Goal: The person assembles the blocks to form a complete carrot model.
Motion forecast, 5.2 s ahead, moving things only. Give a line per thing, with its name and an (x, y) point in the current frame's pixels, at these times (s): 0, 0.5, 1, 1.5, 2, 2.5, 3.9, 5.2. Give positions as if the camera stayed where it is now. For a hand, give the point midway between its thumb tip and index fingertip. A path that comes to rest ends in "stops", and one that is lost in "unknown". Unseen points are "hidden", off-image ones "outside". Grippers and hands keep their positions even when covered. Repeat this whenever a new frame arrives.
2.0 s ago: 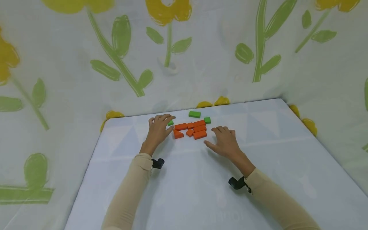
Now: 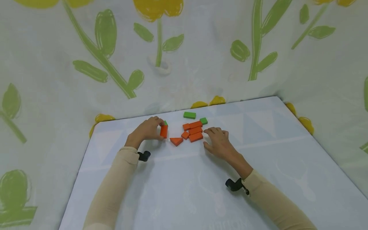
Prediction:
orange rectangular block: (164, 132) (168, 148) (173, 161) stops
orange rectangular block: (196, 137) (196, 137) (196, 137) (196, 137) (195, 136) (197, 136) (180, 162) (180, 163)
left hand: (163, 134) (165, 150) (171, 164) (172, 162) (169, 163) stops
right hand: (203, 137) (203, 139) (201, 141) (201, 140) (196, 137) (197, 139) (179, 164) (191, 135)

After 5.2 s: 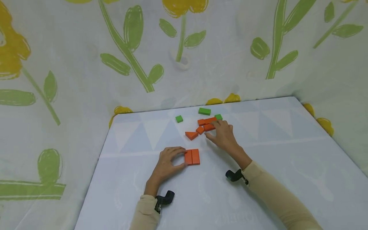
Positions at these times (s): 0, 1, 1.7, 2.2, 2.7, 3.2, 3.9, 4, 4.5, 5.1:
orange rectangular block: (209, 127) (214, 126) (211, 132) (206, 145) (203, 153) (201, 156) stops
right hand: (207, 130) (214, 126) (211, 133) (204, 147) (202, 155) (201, 157) (202, 134) (202, 132) (200, 131) (203, 133)

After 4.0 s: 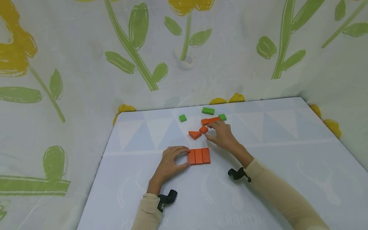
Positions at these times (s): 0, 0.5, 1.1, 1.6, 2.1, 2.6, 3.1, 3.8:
small orange square block: (204, 130) (204, 129) (206, 131) (202, 144) (197, 162) (196, 168) stops
right hand: (206, 132) (203, 131) (207, 133) (203, 146) (198, 164) (197, 169) (197, 171) (201, 151)

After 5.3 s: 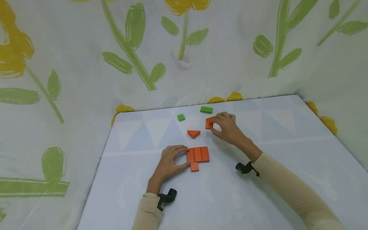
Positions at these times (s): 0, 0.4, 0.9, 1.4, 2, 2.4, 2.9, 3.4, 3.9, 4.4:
small orange square block: (209, 126) (207, 155) (202, 165) stops
orange rectangular block: (209, 119) (209, 119) (209, 119) (209, 119) (209, 119) (209, 119) (213, 120) (213, 123) (213, 133) (203, 157)
right hand: (209, 128) (207, 158) (203, 168) (203, 168) (204, 154) (209, 126) (216, 119) (216, 124) (216, 135) (208, 158)

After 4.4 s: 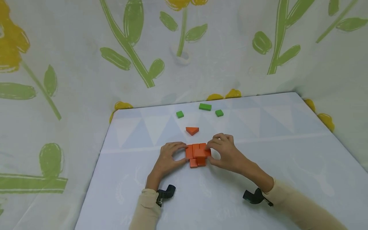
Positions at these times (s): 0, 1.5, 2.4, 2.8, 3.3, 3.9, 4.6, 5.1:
orange rectangular block: (202, 153) (198, 170) stops
orange triangular block: (192, 130) (192, 130) (192, 130) (192, 130) (197, 138) (200, 164) (200, 177) (200, 176)
right hand: (207, 155) (201, 168) (192, 130) (192, 132) (197, 140) (201, 167) (201, 180) (201, 175)

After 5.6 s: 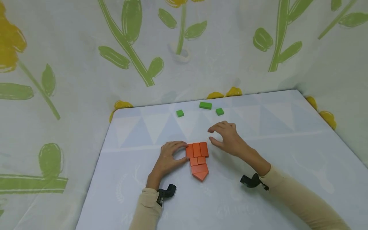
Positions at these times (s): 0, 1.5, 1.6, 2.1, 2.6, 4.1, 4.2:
green rectangular block: (205, 105) (202, 113) (201, 118) (196, 137) (195, 139) stops
right hand: (208, 136) (206, 114) (204, 119) (199, 137) (200, 140) (181, 112) (180, 113)

